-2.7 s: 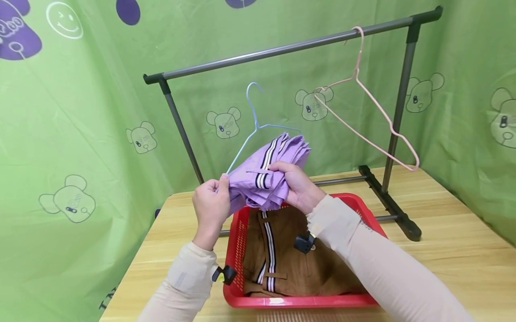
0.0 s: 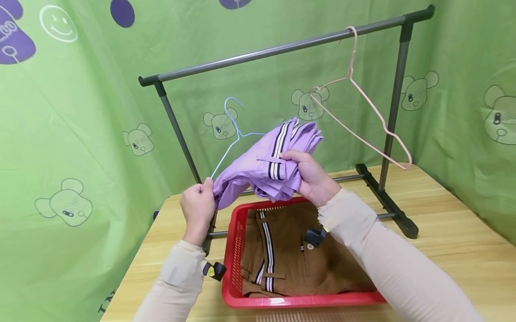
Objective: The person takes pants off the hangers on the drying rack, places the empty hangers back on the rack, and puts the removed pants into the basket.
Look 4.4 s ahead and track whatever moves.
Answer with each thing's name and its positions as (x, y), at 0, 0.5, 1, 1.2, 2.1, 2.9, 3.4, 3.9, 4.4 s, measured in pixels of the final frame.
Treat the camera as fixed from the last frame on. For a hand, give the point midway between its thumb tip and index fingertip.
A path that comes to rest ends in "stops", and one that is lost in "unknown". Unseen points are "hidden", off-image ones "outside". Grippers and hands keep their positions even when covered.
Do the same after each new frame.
folded purple pants: (268, 165) (268, 165) (268, 166) (268, 167) (271, 177) (276, 186) (277, 190) (276, 198) (269, 204)
light blue wire hanger: (239, 137) (229, 133) (229, 133) (228, 133) (226, 122) (221, 113) (215, 108) (213, 101) (214, 100)
left hand: (225, 187) (221, 187) (220, 187) (219, 186) (216, 181) (210, 177) (205, 173) (204, 168) (205, 163)
right hand: (290, 153) (292, 152) (292, 153) (293, 154) (297, 163) (301, 172) (302, 178) (301, 186) (294, 191)

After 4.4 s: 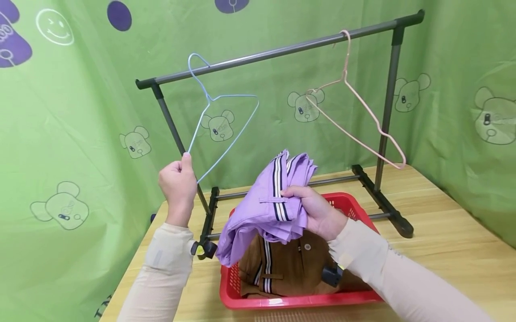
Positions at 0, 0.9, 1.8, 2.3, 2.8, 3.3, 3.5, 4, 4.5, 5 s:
folded purple pants: (266, 205) (255, 218) (258, 230) (265, 234) (271, 237) (278, 239) (280, 240) (284, 243) (292, 245) (296, 245)
left hand: (202, 164) (209, 161) (207, 158) (200, 159) (197, 163) (191, 168) (189, 171) (196, 182) (203, 188) (206, 189)
right hand: (290, 191) (277, 200) (276, 213) (286, 216) (297, 220) (302, 219) (305, 221) (312, 229) (320, 231) (325, 234)

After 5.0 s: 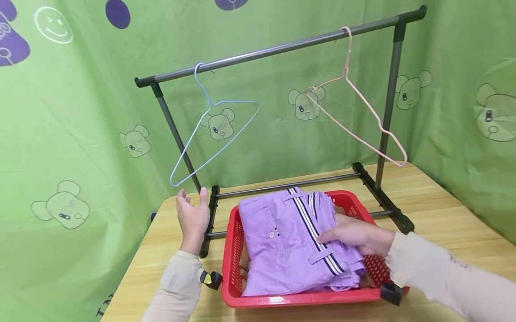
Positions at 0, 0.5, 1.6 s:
left hand: (207, 188) (210, 190) (218, 196)
right hand: (326, 232) (335, 221) (325, 236)

